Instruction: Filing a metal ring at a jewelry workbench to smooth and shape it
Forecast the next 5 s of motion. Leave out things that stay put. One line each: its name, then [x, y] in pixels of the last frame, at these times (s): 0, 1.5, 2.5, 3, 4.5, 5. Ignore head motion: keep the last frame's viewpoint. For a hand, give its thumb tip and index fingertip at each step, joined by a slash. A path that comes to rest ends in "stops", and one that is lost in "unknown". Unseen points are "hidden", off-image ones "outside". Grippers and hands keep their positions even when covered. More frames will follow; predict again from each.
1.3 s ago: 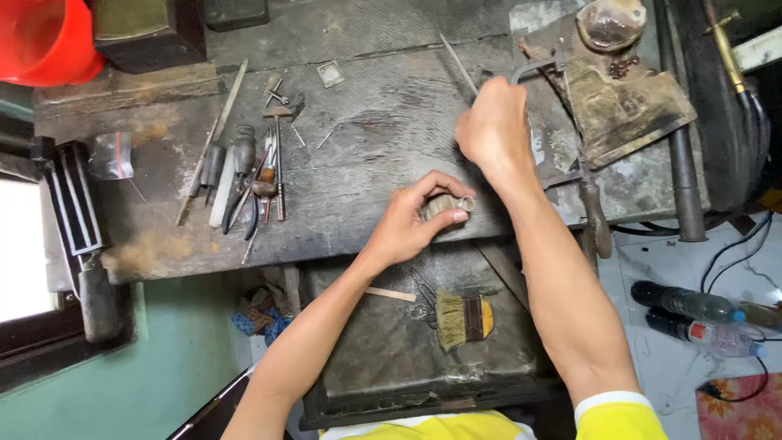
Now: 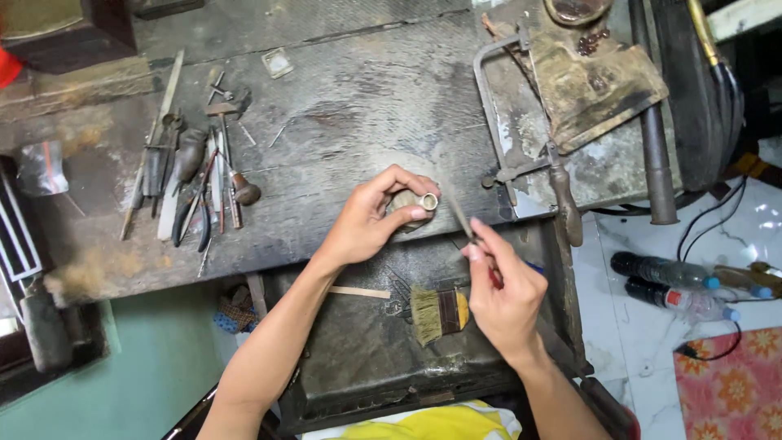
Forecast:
slim metal hand file: [464, 224] [437, 224] [428, 200] [422, 189] [419, 186] [423, 194]
left hand: [427, 213]/[424, 195] [427, 209]/[415, 207] [423, 204]/[403, 206] [422, 203]/[406, 207] [426, 208]/[414, 208] [422, 204]/[400, 208]
right hand: [478, 249]/[473, 223] [457, 265]/[442, 247] [443, 242]/[433, 219] [438, 235]/[429, 215] [442, 230]/[426, 222] [443, 237]/[431, 213]

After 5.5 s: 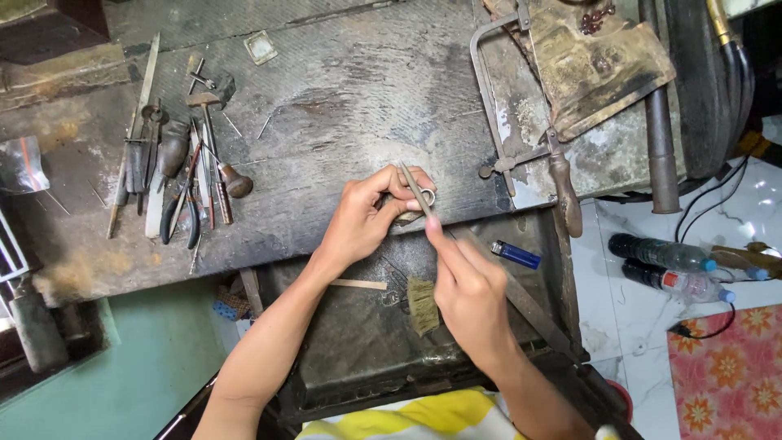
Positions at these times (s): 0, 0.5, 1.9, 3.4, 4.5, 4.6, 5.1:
slim metal hand file: [422, 202] [425, 204] [430, 210] [410, 184] [427, 217] stops
left hand: [415, 200]/[395, 205] [420, 203]/[408, 205] [418, 201]/[407, 203] [415, 199]/[392, 177] [418, 205]/[404, 174] stops
right hand: [439, 245]/[430, 219] [446, 249]/[428, 232] [452, 251]/[433, 239] [438, 225]/[425, 205] [451, 254]/[431, 237] stops

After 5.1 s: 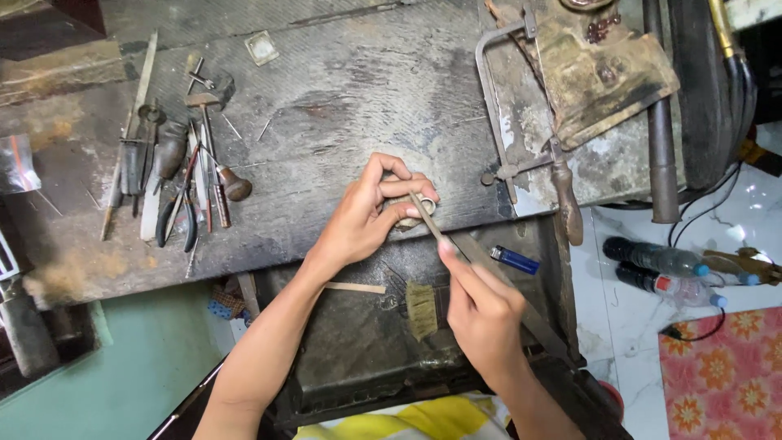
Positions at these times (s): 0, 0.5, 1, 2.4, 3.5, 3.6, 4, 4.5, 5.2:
slim metal hand file: [431, 226] [433, 224] [431, 207] [438, 209] [421, 190] [428, 201] [423, 186] [424, 186] [438, 234]
right hand: [457, 264]/[437, 249] [456, 261]/[445, 241] [453, 247]/[444, 228] [458, 245]/[441, 230] [450, 228]/[428, 214] [454, 242]/[433, 225] [451, 227]/[431, 213] [453, 224]/[431, 209] [460, 271]/[452, 248]

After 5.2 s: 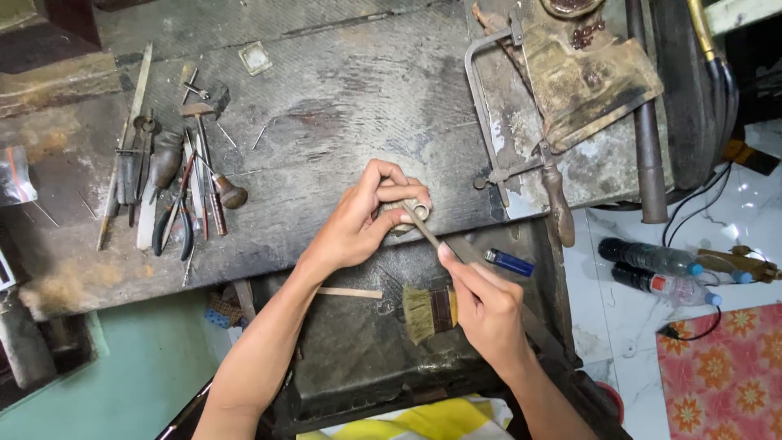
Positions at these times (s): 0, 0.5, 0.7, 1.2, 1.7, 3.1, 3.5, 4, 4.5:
slim metal hand file: [428, 235] [437, 239] [416, 191] [412, 194] [404, 189] [438, 230] [423, 222] [418, 219] [410, 193]
left hand: [403, 208]/[399, 190] [406, 208]/[396, 188] [411, 211]/[401, 191] [417, 218]/[402, 191] [411, 215]/[402, 179] [418, 215]/[402, 170] [416, 214]/[409, 169] [415, 219]/[411, 176] [415, 218]/[409, 178]
right hand: [450, 270]/[442, 248] [454, 276]/[450, 255] [438, 230]/[428, 211] [435, 235]/[416, 221] [428, 232]/[411, 217] [457, 267]/[451, 245] [443, 258]/[435, 237] [444, 253]/[425, 239] [435, 233]/[417, 220]

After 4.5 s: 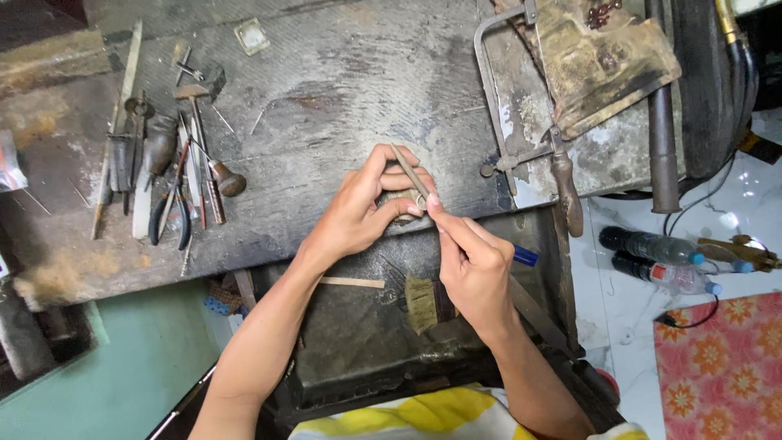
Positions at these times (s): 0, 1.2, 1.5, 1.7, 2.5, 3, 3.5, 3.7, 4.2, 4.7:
slim metal hand file: [417, 182] [435, 226] [422, 190] [441, 228] [425, 204] [454, 194] [454, 223] [465, 222] [438, 223] [422, 189]
left hand: [422, 208]/[416, 166] [418, 201]/[407, 171] [423, 210]/[415, 170] [423, 209]/[413, 172] [422, 208]/[411, 172] [420, 208]/[423, 183] [435, 227]/[436, 208] [443, 226]/[434, 206] [429, 215]/[400, 203] [424, 209]/[409, 205]
right hand: [442, 223]/[424, 210] [458, 267]/[448, 244] [449, 229]/[429, 213] [463, 266]/[448, 252] [453, 246]/[432, 231] [469, 230]/[465, 207] [471, 255]/[470, 231] [478, 259]/[485, 231] [463, 262]/[451, 243] [447, 232]/[428, 215]

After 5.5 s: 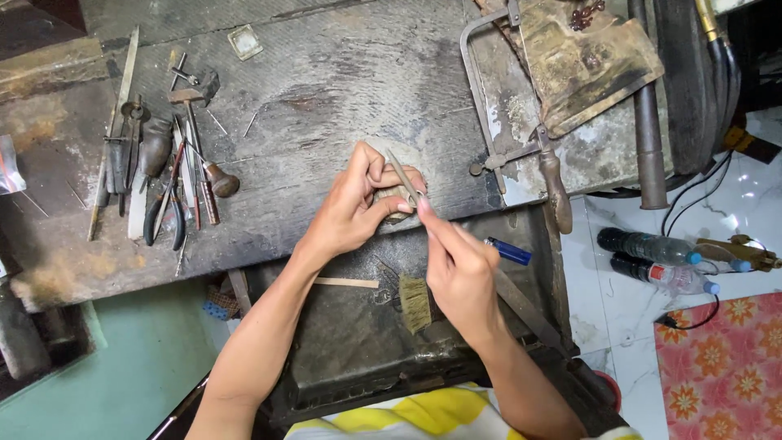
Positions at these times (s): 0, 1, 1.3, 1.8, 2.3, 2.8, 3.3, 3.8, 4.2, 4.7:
slim metal hand file: [409, 187] [409, 174] [424, 220] [420, 210] [417, 202] [413, 197] [406, 186] [401, 185] [417, 209] [413, 203]
right hand: [435, 232]/[418, 213] [432, 218]/[417, 201] [443, 253]/[428, 241] [441, 245]/[430, 226] [440, 234]/[423, 225] [437, 231]/[419, 221] [432, 225]/[415, 216] [428, 223]/[413, 207] [441, 240]/[423, 230] [437, 237]/[421, 230]

